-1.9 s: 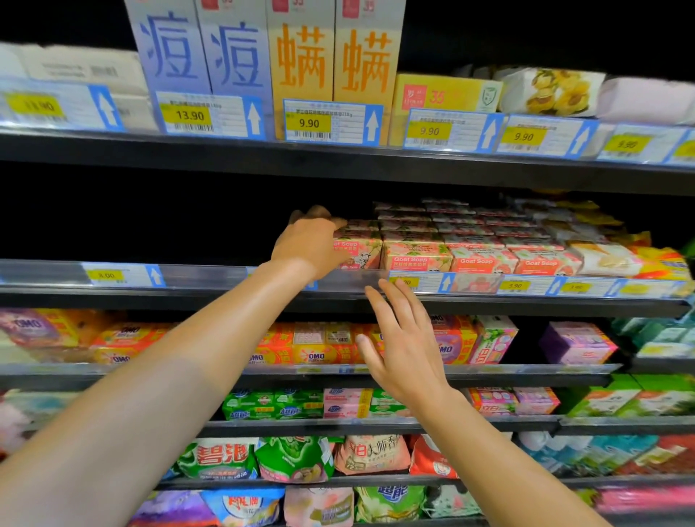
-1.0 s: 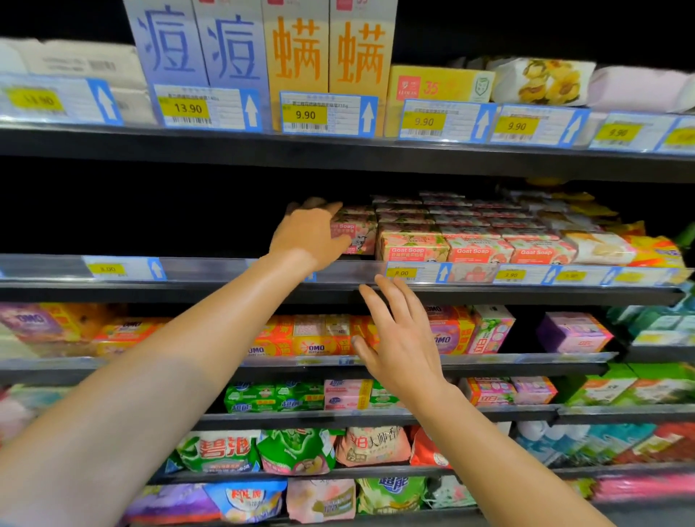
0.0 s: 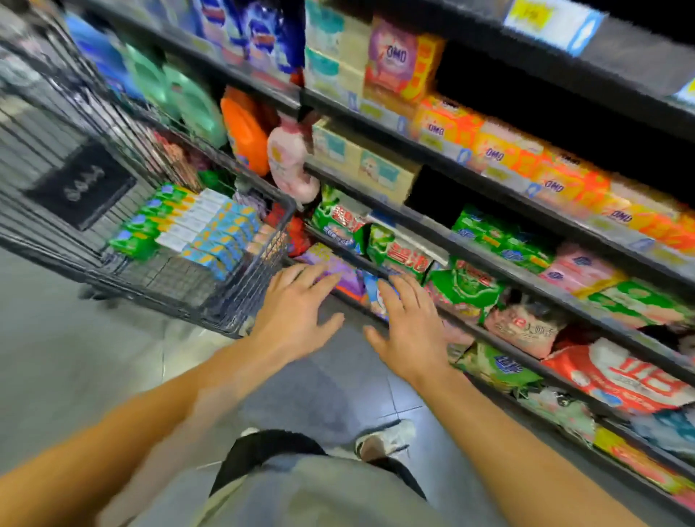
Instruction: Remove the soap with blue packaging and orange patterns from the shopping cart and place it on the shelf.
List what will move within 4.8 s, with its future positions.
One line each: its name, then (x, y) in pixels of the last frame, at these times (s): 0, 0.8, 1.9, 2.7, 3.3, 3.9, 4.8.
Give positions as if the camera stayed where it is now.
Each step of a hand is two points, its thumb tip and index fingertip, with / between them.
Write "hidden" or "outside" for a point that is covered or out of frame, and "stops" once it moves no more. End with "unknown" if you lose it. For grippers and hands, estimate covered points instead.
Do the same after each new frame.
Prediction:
pink goat soap box: hidden (258, 250) (258, 250) (232, 230) (217, 218) (199, 199) (378, 211)
pink goat soap box: hidden (264, 240) (264, 240) (264, 240) (265, 241) (231, 233) (468, 323)
left hand: (340, 317)/(332, 286) (172, 265)/(168, 234) (210, 234)/(219, 229) (212, 222)/(226, 214) (210, 217)/(213, 211) (197, 203)/(196, 181) (367, 205)/(369, 163)
right hand: (366, 331)/(383, 285) (205, 264)/(221, 229) (237, 256)/(260, 243) (224, 231)/(248, 226) (254, 251)/(262, 239) (227, 224)/(243, 234) (472, 327)/(491, 304)

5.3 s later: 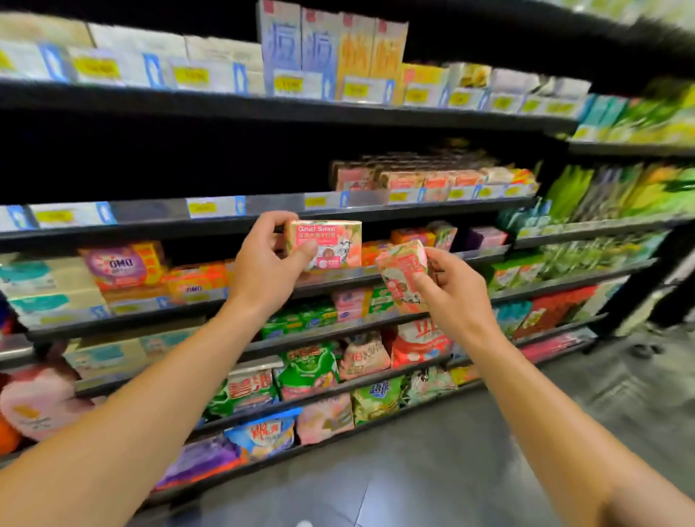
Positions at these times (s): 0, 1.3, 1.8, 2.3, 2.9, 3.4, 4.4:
pink goat soap box: (325, 244) (324, 188) (352, 186) (360, 186) (357, 184) (372, 175) hidden
pink goat soap box: (405, 276) (369, 210) (377, 215) (382, 217) (384, 217) (392, 209) (361, 188)
left hand: (313, 240)/(299, 218) (319, 189)/(310, 169) (344, 182)/(338, 170) (356, 180)/(354, 166) (352, 175)/(352, 166) (384, 173)/(377, 162) (352, 182)/(351, 166)
right hand: (413, 269)/(411, 249) (375, 208)/(370, 192) (380, 211)/(375, 193) (385, 214)/(379, 197) (386, 214)/(380, 196) (392, 208)/(393, 185) (388, 251)/(382, 207)

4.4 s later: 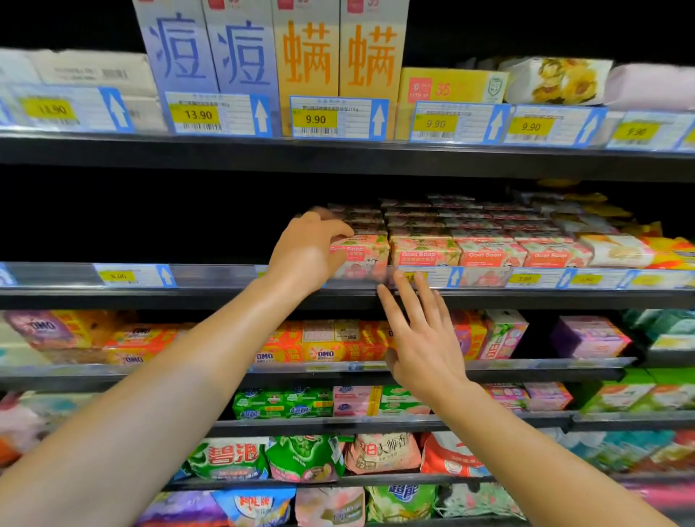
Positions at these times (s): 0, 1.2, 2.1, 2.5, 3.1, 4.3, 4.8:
left hand: (343, 248)/(347, 222) (346, 237)/(347, 219) (292, 356)/(298, 311) outside outside outside outside
right hand: (393, 353)/(389, 287) (392, 368)/(389, 296) (314, 403)/(343, 342) outside outside outside outside

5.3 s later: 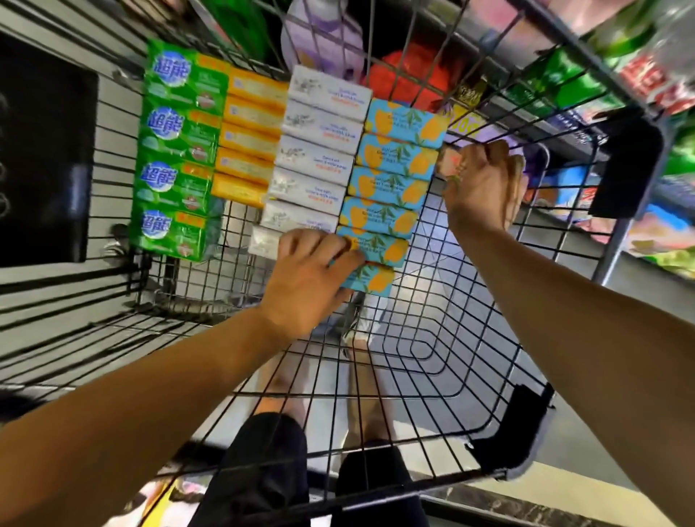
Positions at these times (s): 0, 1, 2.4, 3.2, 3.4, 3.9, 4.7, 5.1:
pink goat soap box: (469, 165) outside hidden hidden hidden hidden hidden hidden
blue soap box with orange patterns: (362, 276) (601, 394) hidden hidden hidden hidden hidden hidden
left hand: (344, 287)/(355, 251) (575, 435)/(566, 295) unknown
right hand: (466, 183)/(468, 159) outside unknown

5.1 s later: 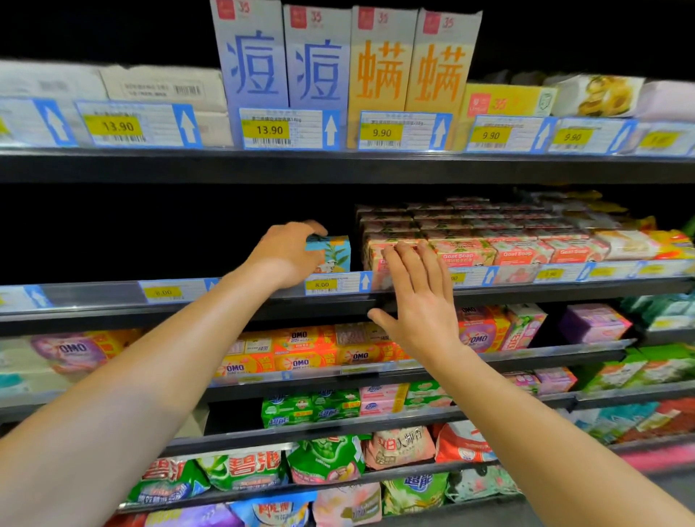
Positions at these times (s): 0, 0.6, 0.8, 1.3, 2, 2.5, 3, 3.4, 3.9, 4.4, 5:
blue soap box with orange patterns: (325, 254) (331, 242) (337, 241) (331, 242) stops
left hand: (320, 249)/(322, 224) (325, 234)/(325, 211) (332, 234)/(333, 210) (335, 246)/(325, 211) outside outside outside outside outside outside outside
right hand: (373, 308)/(393, 248) (366, 304)/(394, 248) (366, 305)/(394, 249) (362, 304)/(389, 244) outside outside outside outside outside outside outside

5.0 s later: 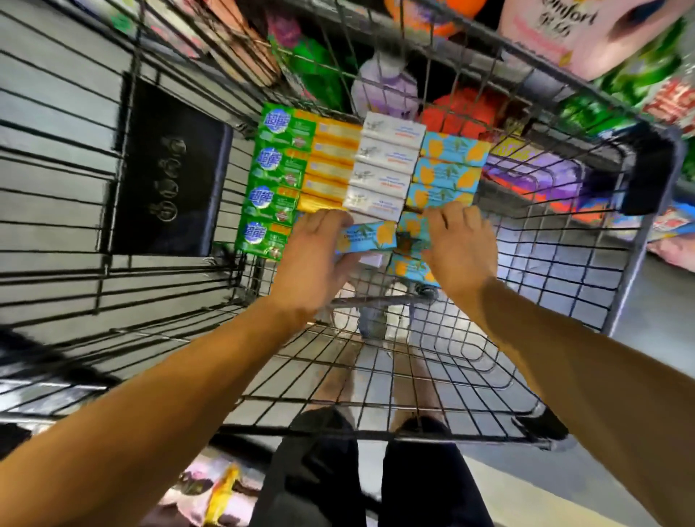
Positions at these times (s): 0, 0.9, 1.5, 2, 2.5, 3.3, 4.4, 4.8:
blue soap box with orange patterns: (364, 237) outside hidden hidden hidden hidden hidden hidden
blue soap box with orange patterns: (428, 227) outside hidden hidden hidden hidden hidden hidden
left hand: (352, 254)/(346, 226) outside unknown
right hand: (435, 257)/(437, 220) outside unknown

